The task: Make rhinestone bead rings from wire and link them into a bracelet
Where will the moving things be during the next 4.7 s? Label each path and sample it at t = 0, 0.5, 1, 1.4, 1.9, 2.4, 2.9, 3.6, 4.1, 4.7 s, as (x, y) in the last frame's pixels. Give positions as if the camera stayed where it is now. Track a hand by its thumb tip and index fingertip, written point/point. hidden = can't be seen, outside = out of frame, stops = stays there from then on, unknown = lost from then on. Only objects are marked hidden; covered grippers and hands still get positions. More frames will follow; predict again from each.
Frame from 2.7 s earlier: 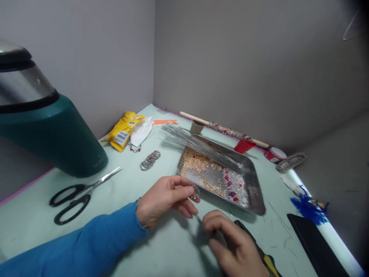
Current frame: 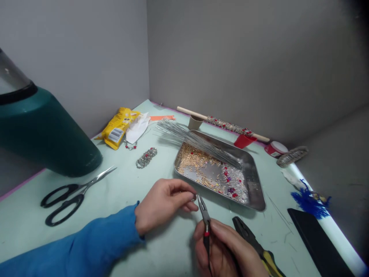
needle-nose pliers with black and red handles: (208, 229) (207, 230) (206, 230) (203, 229) (200, 228) (202, 228) (203, 228) (204, 226) stops
left hand: (196, 194)/(198, 194) (199, 194)/(197, 196) (196, 195)/(198, 196) (192, 198)/(196, 200) (197, 192)/(196, 194) (198, 194)/(197, 195) (197, 197)/(200, 195) (195, 196)/(200, 195) (197, 194)/(198, 193) (200, 202)/(194, 199)
right hand: (209, 219)/(199, 233) (210, 221)/(194, 235) (209, 222)/(197, 237) (202, 223)/(193, 246) (198, 223)/(186, 237) (204, 221)/(191, 236) (204, 222)/(191, 239) (202, 220)/(196, 251) (205, 220)/(190, 230) (201, 220)/(190, 232)

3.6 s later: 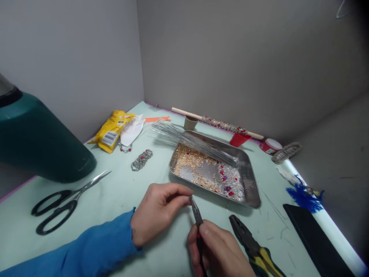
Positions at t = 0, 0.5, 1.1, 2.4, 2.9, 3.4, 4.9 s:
wire ring with red and silver beads: (190, 200) (191, 198) (193, 202) (201, 214) (209, 221) (211, 212) (196, 207)
left hand: (190, 197)/(195, 196) (192, 195)/(193, 194) (194, 203)/(189, 199) (204, 231)/(208, 216) (206, 229)/(208, 215) (206, 228)/(203, 234) (198, 208)/(198, 201)
right hand: (198, 221)/(192, 252) (199, 221)/(186, 231) (196, 221)/(186, 234) unknown

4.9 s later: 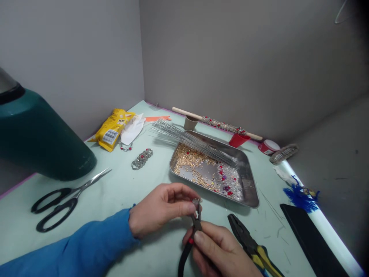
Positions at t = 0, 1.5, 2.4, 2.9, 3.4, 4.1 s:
wire ring with red and silver beads: (197, 205) (198, 218) (198, 225) (195, 211) (197, 218) (200, 221)
needle-nose pliers with black and red handles: (195, 230) (189, 245) stops
left hand: (198, 206)/(198, 200) (202, 213)/(197, 216) (205, 215)/(198, 226) (196, 200)/(193, 208) (200, 209)/(197, 220) (201, 214)/(202, 228)
right hand: (190, 231)/(192, 252) (202, 219)/(200, 230) (199, 219)/(202, 236) (199, 221)/(203, 202) (195, 227)/(197, 206) (196, 226)/(196, 210)

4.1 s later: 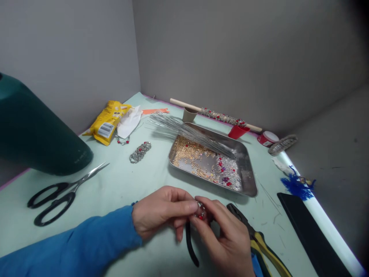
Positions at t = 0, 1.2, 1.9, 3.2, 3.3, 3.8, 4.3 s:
wire ring with red and silver beads: (200, 211) (201, 207) (190, 210) (193, 212) (194, 213) (196, 206) (191, 213)
left hand: (200, 204)/(202, 217) (192, 183)/(201, 187) (174, 164)/(200, 176) (177, 169)/(212, 183) (174, 166)/(212, 180) (171, 167)/(211, 177) (170, 170)/(216, 181)
right hand: (196, 215)/(195, 200) (202, 213)/(202, 199) (194, 218)/(192, 205) (196, 219)/(193, 201) (196, 220)/(193, 199) (198, 214)/(198, 202) (193, 222)/(187, 209)

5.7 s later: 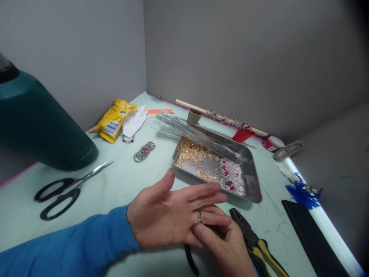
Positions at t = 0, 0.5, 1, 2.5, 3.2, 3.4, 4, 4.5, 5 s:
wire ring with red and silver beads: (200, 216) (214, 212) (206, 209) (199, 207) (199, 207) (201, 202) (201, 202) (199, 206) (200, 207)
left hand: (176, 169)/(224, 188) (180, 177)/(227, 196) (206, 203)/(202, 205) (201, 205)/(199, 203) (203, 201)/(201, 204) (201, 193)/(200, 195) (204, 201)/(200, 203) (202, 202)/(199, 209) (202, 204)/(203, 211)
right hand: (194, 224)/(190, 210) (206, 218)/(205, 207) (204, 214)/(202, 199) (205, 210)/(200, 210) (205, 206)/(198, 209) (208, 203)/(202, 205) (205, 204)/(198, 209) (203, 204)/(200, 220) (206, 203)/(204, 222)

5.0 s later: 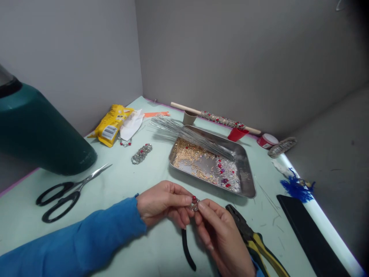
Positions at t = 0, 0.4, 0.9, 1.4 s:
left hand: (196, 201)/(198, 207) (199, 205)/(197, 202) (198, 208)/(198, 205) (199, 201)/(197, 200)
right hand: (200, 200)/(199, 218) (199, 200)/(195, 213) (199, 201)/(196, 218) (200, 201)/(196, 210)

